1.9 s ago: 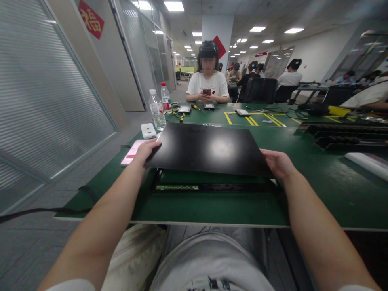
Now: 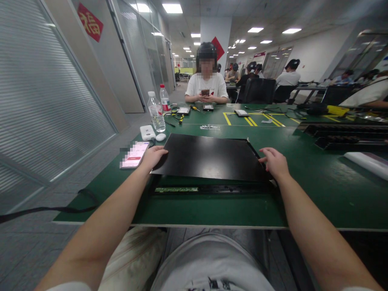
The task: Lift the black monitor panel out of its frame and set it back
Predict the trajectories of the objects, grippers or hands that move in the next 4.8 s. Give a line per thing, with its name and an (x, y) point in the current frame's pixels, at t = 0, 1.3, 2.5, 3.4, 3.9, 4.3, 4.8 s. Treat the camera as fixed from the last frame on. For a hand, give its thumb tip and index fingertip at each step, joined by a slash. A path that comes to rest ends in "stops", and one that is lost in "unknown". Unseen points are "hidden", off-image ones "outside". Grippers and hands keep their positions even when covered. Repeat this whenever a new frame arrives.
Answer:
right hand: (263, 150)/(259, 152) (260, 158)/(257, 156) (259, 160)/(258, 157) (261, 157)/(259, 155) stops

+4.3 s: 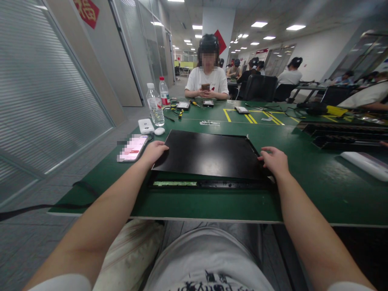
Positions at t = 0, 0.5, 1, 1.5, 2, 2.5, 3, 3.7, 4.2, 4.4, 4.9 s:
right hand: (262, 154)/(260, 150) (260, 154)/(257, 152) (260, 155)/(256, 154) (262, 155)/(259, 154) (261, 160)/(256, 158) stops

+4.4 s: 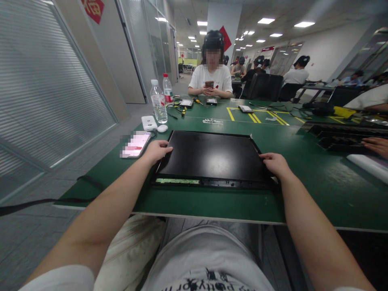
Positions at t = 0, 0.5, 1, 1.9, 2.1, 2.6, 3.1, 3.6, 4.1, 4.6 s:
left hand: (176, 149)/(172, 148) (175, 151)/(172, 149) (174, 150)/(172, 150) (174, 151)/(171, 150) (173, 151)/(171, 150) (180, 163)/(183, 151) (172, 177)/(185, 156) (173, 175)/(187, 152) (176, 166)/(182, 152) (166, 151)/(169, 148)

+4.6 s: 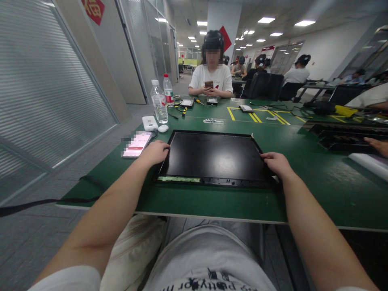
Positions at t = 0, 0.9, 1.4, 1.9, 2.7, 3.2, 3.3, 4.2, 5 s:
left hand: (167, 150)/(170, 148) (166, 152)/(172, 149) (169, 151)/(172, 149) (171, 151)/(172, 145) (166, 149)/(171, 144) (166, 150)/(172, 145) (166, 150)/(172, 145) (168, 150)/(168, 145) (176, 148)/(172, 139)
right hand: (265, 162)/(259, 157) (264, 161)/(259, 157) (264, 161)/(259, 157) (260, 160)/(258, 157) (259, 180)/(253, 153) (259, 179)/(252, 155) (260, 179)/(252, 155) (258, 158)/(260, 152) (263, 159)/(262, 151)

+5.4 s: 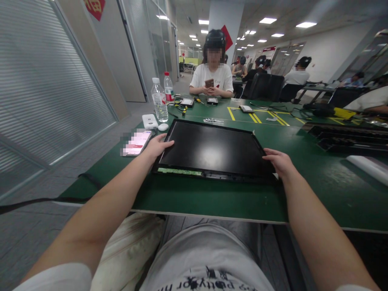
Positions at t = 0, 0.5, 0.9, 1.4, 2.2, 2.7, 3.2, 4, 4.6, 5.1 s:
black monitor panel: (214, 147) (215, 150) (213, 150) (213, 149) (217, 137) (234, 142) (255, 143) (291, 146) stops
left hand: (176, 142)/(167, 133) (178, 145)/(176, 136) (178, 145)/(177, 136) (179, 145)/(178, 134) (166, 135)/(172, 124) (174, 139)/(177, 140) (171, 151)/(177, 147) stops
right hand: (261, 157)/(261, 149) (263, 155)/(263, 149) (262, 157)/(262, 152) (264, 158)/(263, 151) (275, 144)/(269, 139) (287, 148)/(285, 141) unknown

